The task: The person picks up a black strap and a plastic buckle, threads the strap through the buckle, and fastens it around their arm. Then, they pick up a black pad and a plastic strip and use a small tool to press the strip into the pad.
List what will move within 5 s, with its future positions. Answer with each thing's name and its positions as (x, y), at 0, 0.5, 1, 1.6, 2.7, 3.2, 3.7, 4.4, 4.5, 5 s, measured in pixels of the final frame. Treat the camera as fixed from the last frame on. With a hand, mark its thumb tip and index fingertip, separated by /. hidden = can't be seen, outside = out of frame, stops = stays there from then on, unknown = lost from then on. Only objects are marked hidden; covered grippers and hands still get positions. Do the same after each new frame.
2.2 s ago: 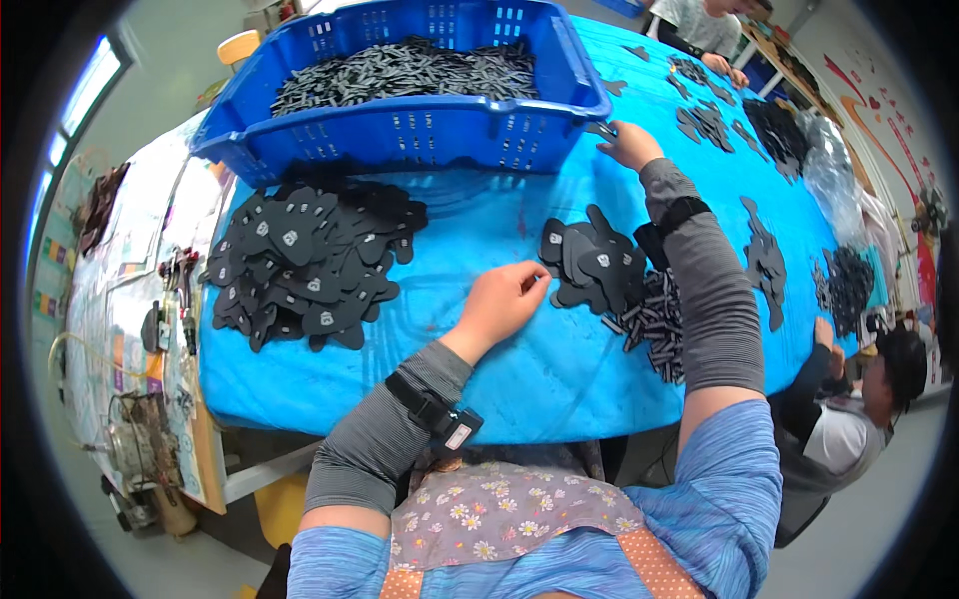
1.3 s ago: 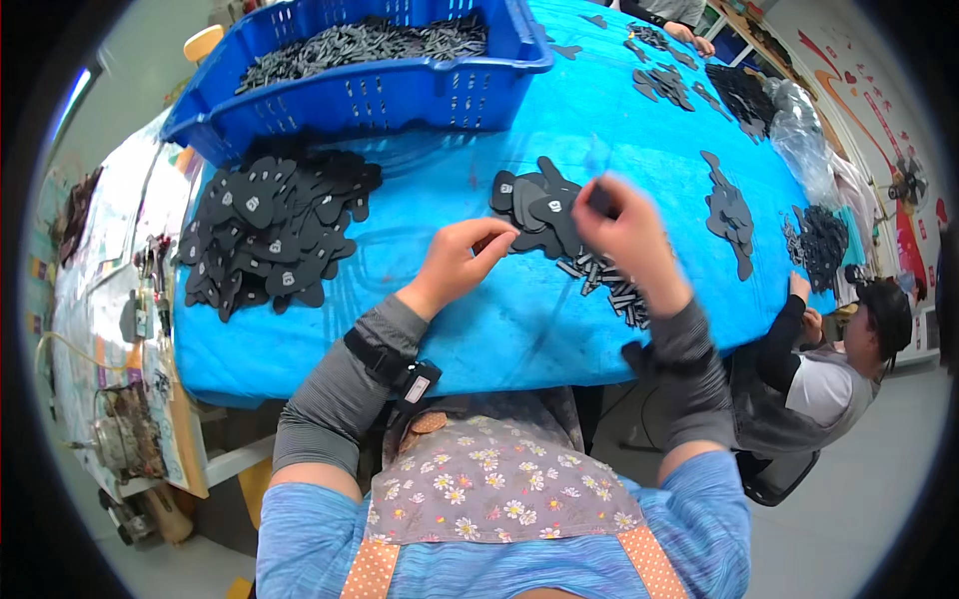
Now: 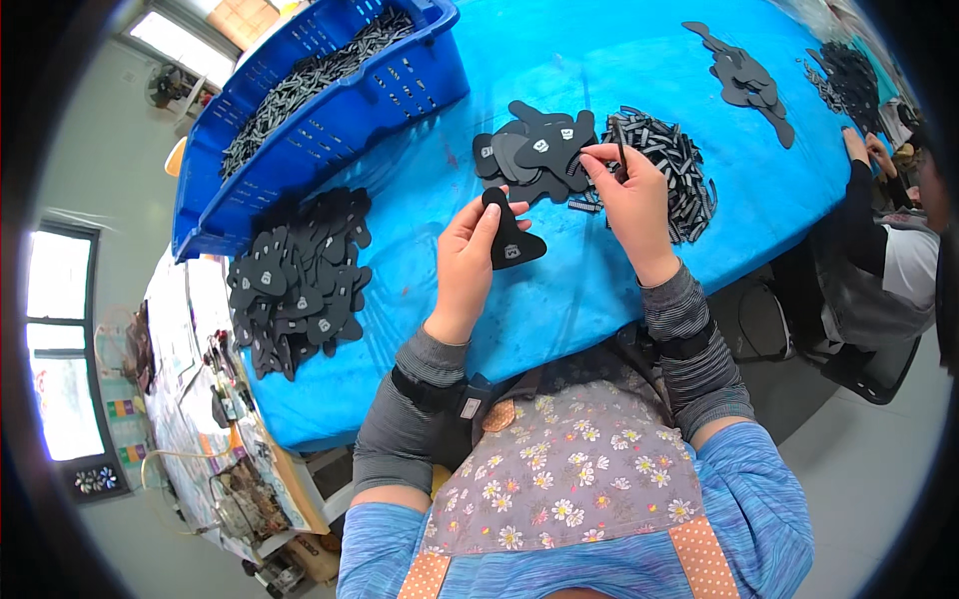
black flathead screwdriver: (622, 159) (626, 166) (587, 193) (605, 199) (572, 199) (577, 208) (582, 206) (580, 202) (580, 201) (570, 205)
black pad with logo: (509, 235) (511, 239) (516, 266) (514, 252) (488, 233) (502, 237) (504, 236) (514, 255) (512, 248) (505, 235)
black-and-white striped strip: hidden (575, 176) (536, 223) (542, 225) (516, 219) (531, 231) (531, 226) (524, 219) stops
black-and-white striped strip: hidden hidden hidden (555, 217) (536, 223) (536, 233) (536, 228) hidden hidden hidden
left hand: (494, 207)/(506, 190) (498, 207)/(511, 191) (526, 228)/(534, 227) (531, 226)/(531, 229) (500, 215)/(499, 216) (524, 227)/(518, 229) (522, 221)/(518, 227) (537, 229)/(535, 231) (536, 226)/(536, 224) (532, 221)/(533, 225)
right hand: (591, 161)/(592, 157) (582, 174)/(586, 172) (546, 223)/(547, 214) (564, 217)/(568, 211) (561, 228)/(555, 221) (544, 241)/(545, 236) (546, 235)/(547, 234) (545, 232)/(544, 234) (544, 227)/(545, 231) (542, 223)/(539, 225)

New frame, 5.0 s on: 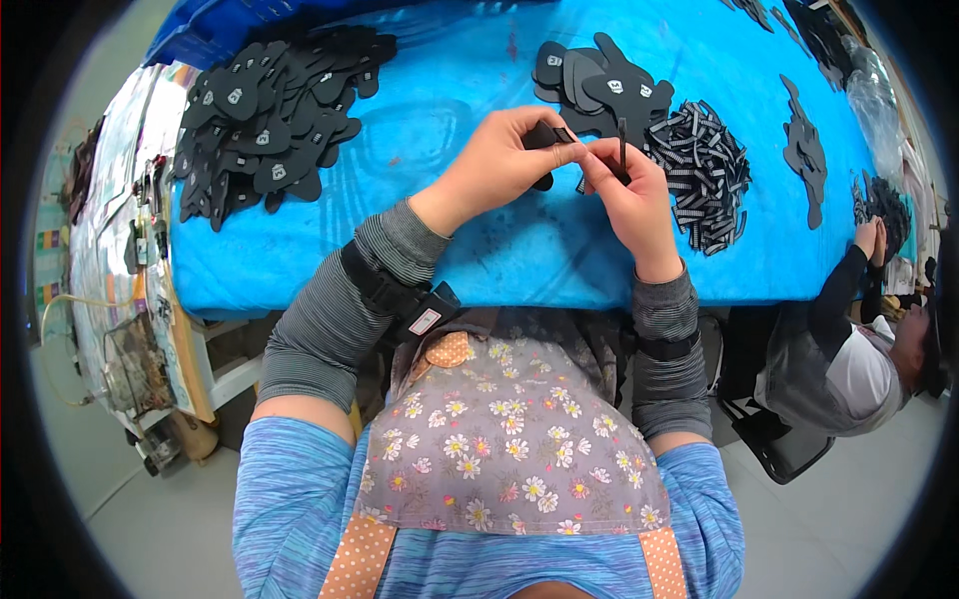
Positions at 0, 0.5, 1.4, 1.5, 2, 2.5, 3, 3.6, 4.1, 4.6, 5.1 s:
black flathead screwdriver: (622, 156) (611, 206) (655, 179) (656, 179) (647, 174) (655, 177) (673, 182) (673, 180) (674, 178) (670, 177) (644, 163)
black pad with logo: (541, 150) (504, 126) (522, 159) (525, 161) (542, 183) (535, 174) (535, 168) (529, 162) (530, 166) (526, 173) (532, 185)
black-and-white striped strip: (565, 136) (510, 74) (552, 104) (549, 107) hidden hidden hidden (555, 135) (565, 140) (558, 127) (587, 139)
black-and-white striped strip: hidden (557, 202) (606, 159) (605, 161) (596, 162) (598, 160) (623, 154) (632, 148) (627, 151) (623, 151) (574, 152)
left hand: (579, 150)/(573, 155) (545, 97)/(543, 104) (547, 113)/(566, 112) (555, 120)/(571, 116) (580, 158)/(589, 148) (575, 152)/(572, 154) (575, 146)/(572, 146) (544, 124)/(583, 107) (556, 135)/(584, 105) (554, 104)/(572, 107) (575, 130)/(585, 133)
right hand: (585, 158)/(577, 158) (566, 203)/(564, 202) (613, 164)/(597, 154) (611, 165)/(597, 153) (599, 165)/(598, 162) (615, 159)/(610, 162) (636, 156)/(634, 155) (651, 150)/(642, 147) (645, 153)/(634, 144) (640, 153)/(631, 147) (593, 153)/(595, 149)

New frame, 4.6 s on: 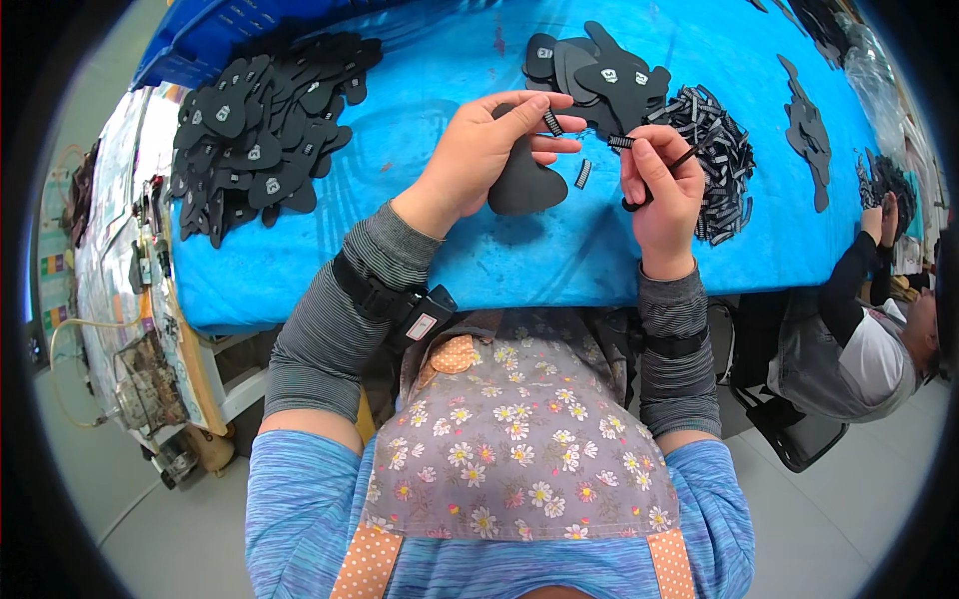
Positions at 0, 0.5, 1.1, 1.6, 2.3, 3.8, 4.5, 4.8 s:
black flathead screwdriver: (671, 168) (644, 154) (647, 153) (654, 148) (603, 142) (606, 242) (565, 225) (552, 228)
black pad with logo: (521, 171) (528, 183) (220, 225) (158, 328) (478, 239) (481, 264) (504, 251) (504, 256)
black-and-white striped strip: (583, 174) (583, 174) (583, 174) (583, 174) (590, 171) (529, 255) (498, 232) (496, 230)
black-and-white striped strip: (551, 121) (582, 132) hidden hidden hidden hidden hidden hidden
black-and-white striped strip: (620, 142) (570, 146) hidden hidden hidden hidden hidden hidden
left hand: (545, 98)/(565, 100) (569, 124)/(581, 126) (168, 188)/(166, 177) (116, 302)/(129, 293) (482, 207)/(492, 158) (472, 213)/(526, 213) (484, 221)/(517, 192) (498, 224)/(527, 206)
right hand: (638, 144)/(629, 138) (590, 146)/(592, 142) (608, 137)/(607, 143) (618, 136)/(618, 144) (581, 171)/(602, 161) (537, 259)/(556, 226) (517, 238)/(527, 203) (516, 237)/(525, 199)

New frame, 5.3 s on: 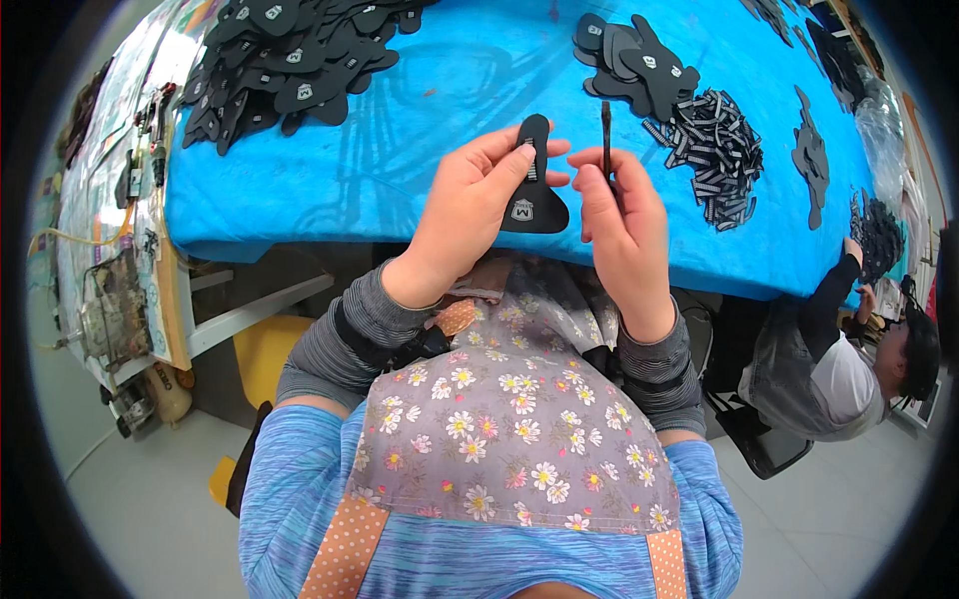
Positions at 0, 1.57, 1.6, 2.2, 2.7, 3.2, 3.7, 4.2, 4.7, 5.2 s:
black flathead screwdriver: (607, 162) (559, 214) (561, 215) (565, 230) (551, 231) (603, 181) (593, 183) (611, 179) (594, 211) (568, 231)
black pad with logo: (532, 183) (516, 171) (520, 172) (526, 185) (521, 176) (490, 166) (529, 200) (545, 179) (511, 156) (523, 171)
black-and-white striped strip: (530, 159) (521, 150) (525, 150) (534, 156) (527, 156) (489, 139) (536, 174) (551, 156) (518, 134) (543, 151)
left hand: (531, 149)/(554, 137) (521, 155)/(534, 128) (523, 157)/(537, 130) (531, 164)/(549, 142) (522, 157)/(535, 145) (469, 112)/(496, 104) (520, 155)/(543, 143) (540, 175)/(534, 169) (510, 151)/(500, 118) (523, 173)/(528, 135)
right hand: (576, 178)/(570, 162) (573, 202)/(554, 225) (572, 201)/(552, 225) (572, 195)/(551, 216) (554, 193)/(537, 219) (563, 191)/(563, 195) (548, 195)/(548, 194) (558, 183)/(565, 183) (604, 185)/(561, 211) (573, 215)/(564, 273)

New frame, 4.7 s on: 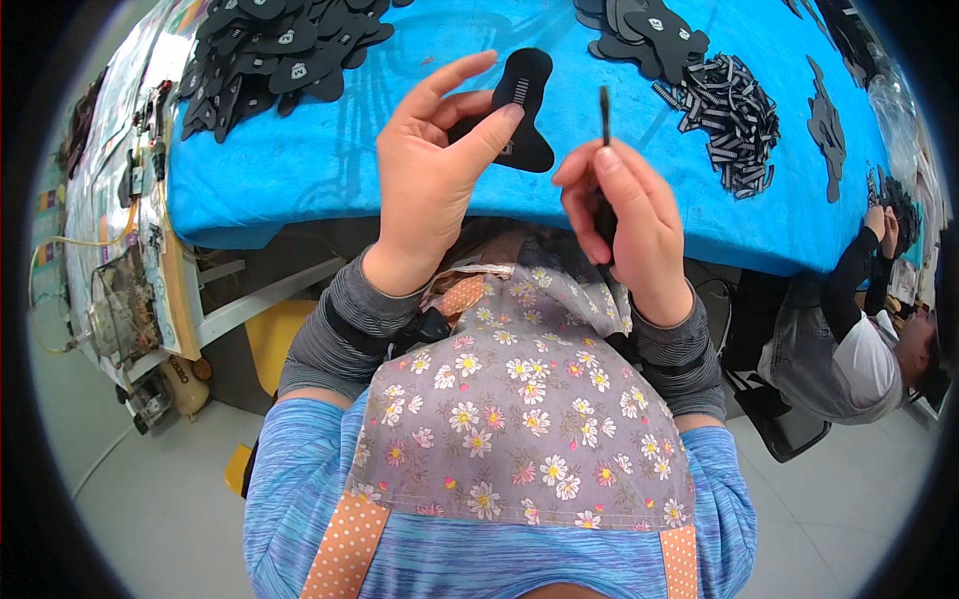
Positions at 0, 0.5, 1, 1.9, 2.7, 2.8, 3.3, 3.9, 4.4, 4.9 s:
black flathead screwdriver: (605, 172) (578, 193) (581, 195) (575, 195) (580, 211) (562, 221) (651, 155) (647, 151) (669, 145) (656, 149)
black pad with logo: (514, 117) (527, 131) (524, 138) (518, 138) (535, 146) (501, 112) (547, 189) (536, 209) (541, 187) (535, 190)
black-and-white striped strip: (520, 93) (547, 109) (559, 106) (551, 106) (562, 139) (563, 141) (568, 146) (562, 169) (585, 148) (581, 153)
left hand: (512, 111)/(500, 78) (527, 134)/(530, 93) (526, 138)/(543, 102) (524, 130)/(530, 101) (527, 137)/(550, 117) (502, 107)/(516, 83) (533, 146)/(547, 140) (541, 155)/(567, 164) (541, 163)/(564, 144) (554, 177)/(563, 148)
right hand: (615, 144)/(570, 173) (583, 177)/(575, 239) (588, 174)/(585, 235) (581, 174)/(565, 232) (573, 166)/(561, 214) (563, 193)/(556, 244) (585, 160)/(601, 145) (590, 153)/(595, 140) (627, 137)/(627, 134) (609, 146)/(604, 143)

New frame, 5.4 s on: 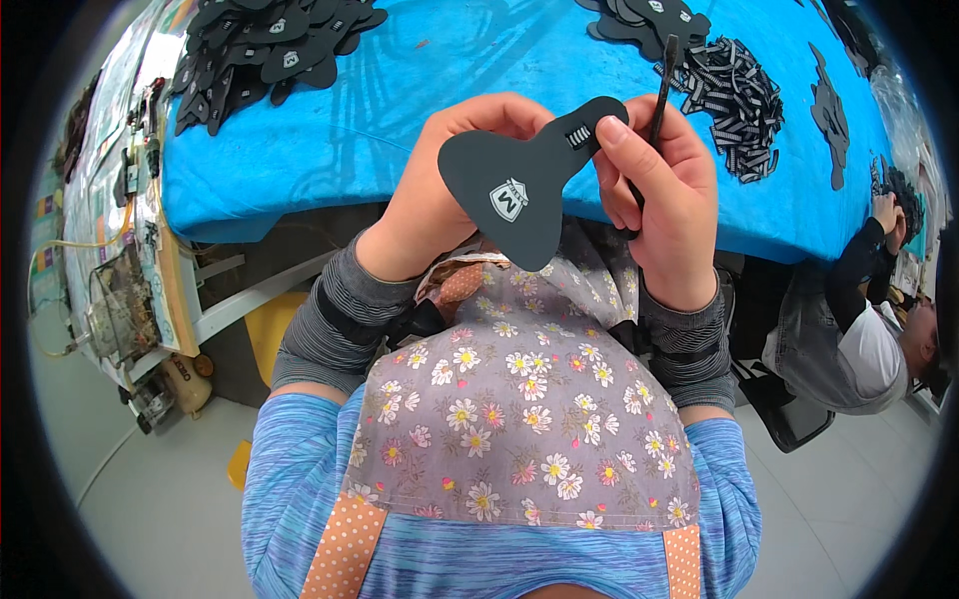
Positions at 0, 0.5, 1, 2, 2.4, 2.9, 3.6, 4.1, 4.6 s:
black flathead screwdriver: (655, 132) (658, 132) (687, 138) (674, 304) (684, 290) (682, 207) (584, 166) (573, 182) (572, 177)
black pad with logo: (530, 174) (531, 168) (546, 132) (547, 235) (562, 231) (529, 194) (477, 111) (480, 119) (486, 120)
black-and-white striped strip: (578, 136) (584, 132) (602, 119) (586, 225) (601, 220) (603, 181) (523, 91) (527, 102) (531, 104)
left hand: (544, 162)/(554, 136) (537, 148)/(555, 127) (510, 101)/(557, 95) (528, 237)/(538, 223) (524, 241)/(548, 213) (548, 208)/(552, 185) (490, 90)/(496, 95) (491, 103)/(496, 105) (492, 103)/(498, 107)
right hand: (613, 125)/(609, 128) (617, 122)/(619, 127) (629, 125)/(636, 132) (608, 235)/(616, 226) (619, 226)/(623, 210) (609, 189)/(623, 172) (587, 159)/(564, 198) (572, 164)/(546, 212) (571, 161)/(545, 211)

